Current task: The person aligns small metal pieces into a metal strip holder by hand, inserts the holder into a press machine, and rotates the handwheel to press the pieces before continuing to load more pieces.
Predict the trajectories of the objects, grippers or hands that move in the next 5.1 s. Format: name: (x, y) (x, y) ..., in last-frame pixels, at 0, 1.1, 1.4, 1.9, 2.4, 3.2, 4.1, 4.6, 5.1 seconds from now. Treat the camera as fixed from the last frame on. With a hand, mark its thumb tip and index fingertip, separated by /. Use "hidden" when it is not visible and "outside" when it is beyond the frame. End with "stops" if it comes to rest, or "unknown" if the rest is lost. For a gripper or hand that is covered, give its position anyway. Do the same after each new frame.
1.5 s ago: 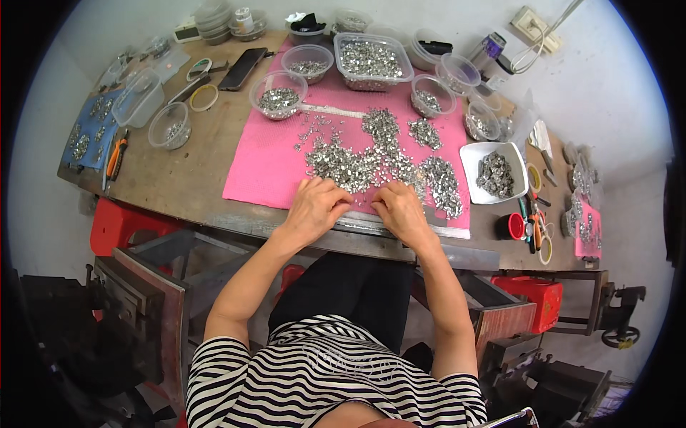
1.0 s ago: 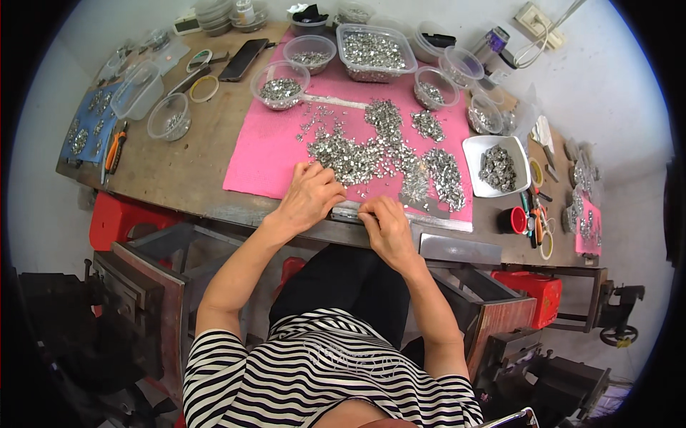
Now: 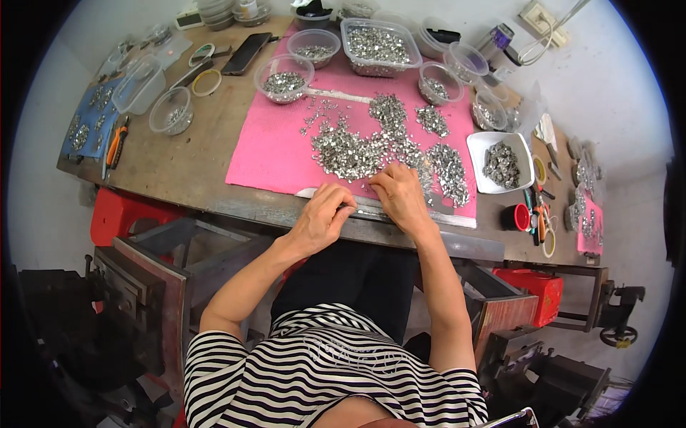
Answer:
metal strip holder: (359, 213) (360, 214) (359, 213) (356, 213) (355, 213) (358, 212) (364, 214) (378, 215) (378, 214)
left hand: (349, 208)/(350, 204) (353, 212)/(353, 206) (353, 207)/(353, 202) (360, 187)/(357, 183) (363, 186)/(358, 180) (358, 184)/(359, 180) (362, 212)/(361, 207) (364, 213)/(365, 209) (367, 216)/(366, 211)
right hand: (373, 185)/(373, 182) (367, 211)/(369, 208) (366, 211)/(370, 208) (366, 211)/(370, 208) (369, 213)/(370, 209) (366, 190)/(369, 188) (374, 214)/(375, 209) (384, 187)/(383, 181) (345, 124)/(351, 122)

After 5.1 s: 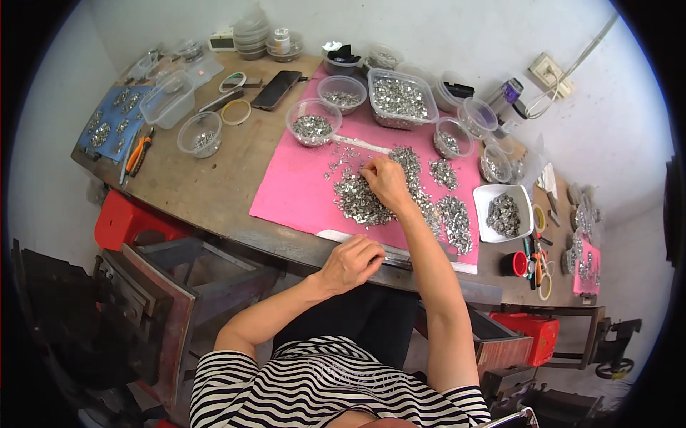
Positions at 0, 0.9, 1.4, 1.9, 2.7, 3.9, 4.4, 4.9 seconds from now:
left hand: (377, 258)/(377, 254) (348, 215)/(352, 205) (323, 172)/(322, 169) (380, 232)/(381, 228) (362, 232)/(361, 230) (382, 257)/(381, 254) (382, 258)/(382, 254) (374, 222)/(372, 218)
right hand: (362, 171)/(367, 169) (364, 168)/(367, 168) (369, 173)/(371, 172) (392, 239)/(397, 236) (397, 251)/(401, 249) (391, 258)/(394, 255) (391, 257)/(393, 254) (392, 237)/(393, 233)

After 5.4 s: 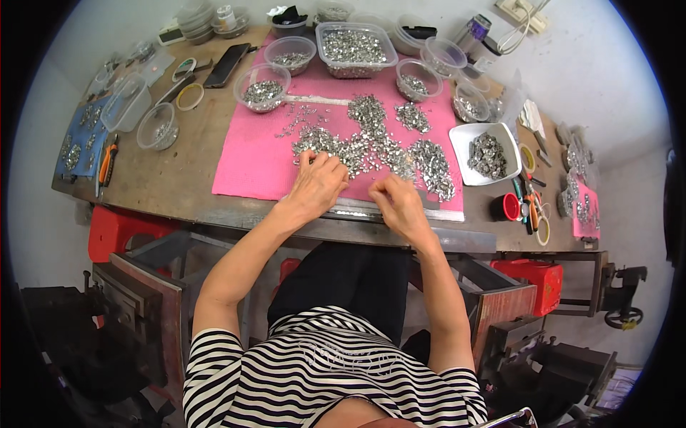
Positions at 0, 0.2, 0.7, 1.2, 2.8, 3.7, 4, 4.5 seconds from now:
metal strip holder: (352, 214) (348, 213) (348, 214) (354, 215) (367, 216) (373, 216) (380, 217) (386, 216)
left hand: (345, 183)/(343, 179) (347, 181)/(346, 178) (342, 177)/(341, 175) (345, 180)/(346, 177) (361, 209)/(362, 205) (368, 214)/(367, 210) (369, 219)/(369, 215) (389, 201)/(389, 196)
right hand: (372, 195)/(375, 194) (375, 212)/(377, 209) (372, 213)/(373, 210) (385, 215)/(386, 204) (379, 214)/(383, 211) (393, 213)/(392, 206) (403, 212)/(403, 207) (406, 200)/(405, 195)

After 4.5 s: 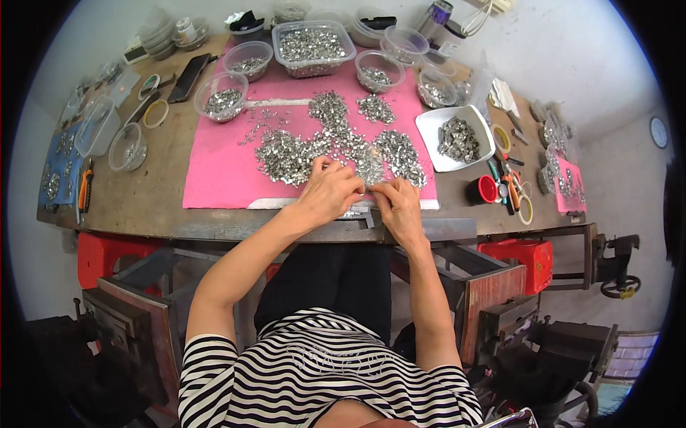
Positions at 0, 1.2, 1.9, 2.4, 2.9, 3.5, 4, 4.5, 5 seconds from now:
left hand: (359, 196)/(359, 191) (382, 147)/(379, 145) (363, 194)/(363, 187) (362, 191)/(363, 187) (346, 198)/(344, 195) (339, 211)/(338, 207) (343, 212)/(339, 209) stops
right hand: (377, 194)/(375, 188) (384, 201)/(382, 192) (385, 196)/(381, 183) (384, 200)/(382, 191) (366, 191)/(372, 190) (373, 196)/(376, 194) (359, 211)/(363, 209) stops

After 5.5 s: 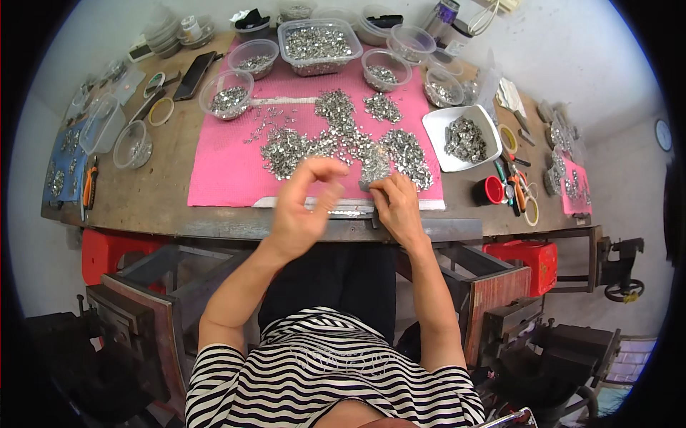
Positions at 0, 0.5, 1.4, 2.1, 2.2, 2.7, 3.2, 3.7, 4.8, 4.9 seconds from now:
metal strip holder: (341, 215) (341, 215) (341, 215) (333, 216) (330, 216) (332, 215) (328, 218) (333, 217) (516, 304) (527, 323)
left hand: (335, 193)/(338, 171) (96, 234)/(146, 112) outside unknown
right hand: (375, 191)/(376, 186) (370, 186)/(376, 187) (375, 197)/(377, 193) (362, 209)/(365, 208) (362, 210)/(365, 209) (362, 212)/(362, 209) (357, 216)/(356, 209) (363, 216)/(362, 207) (472, 320)/(492, 309) (484, 339)/(501, 337)

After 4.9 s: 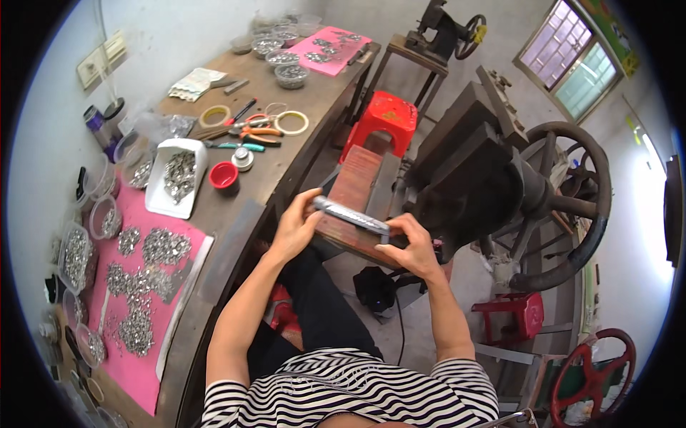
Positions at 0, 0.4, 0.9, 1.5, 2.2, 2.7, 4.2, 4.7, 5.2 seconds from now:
metal strip holder: (352, 218) (392, 203) (392, 206) (396, 200) (397, 201) (393, 198) (192, 305) (189, 312) (190, 316)
large black press handwheel: (557, 204) (557, 204) (551, 200) (549, 200) (547, 199) (548, 202) (341, 389) stops
left hand: (320, 215)/(319, 193) (386, 183)/(392, 171) (393, 241)/(386, 191) (403, 236)/(398, 186) (401, 235)/(396, 187) (390, 177)/(397, 160) (189, 318)/(178, 310) (191, 337)/(174, 333) (191, 355)/(182, 349)
right hand: (375, 248)/(385, 227) (374, 236)/(397, 230) (530, 276)/(537, 278) (596, 215)/(597, 217) (572, 245)/(590, 242) (602, 187)/(617, 173) (213, 299)/(193, 283) (209, 298)/(191, 280) (206, 299)/(193, 280)

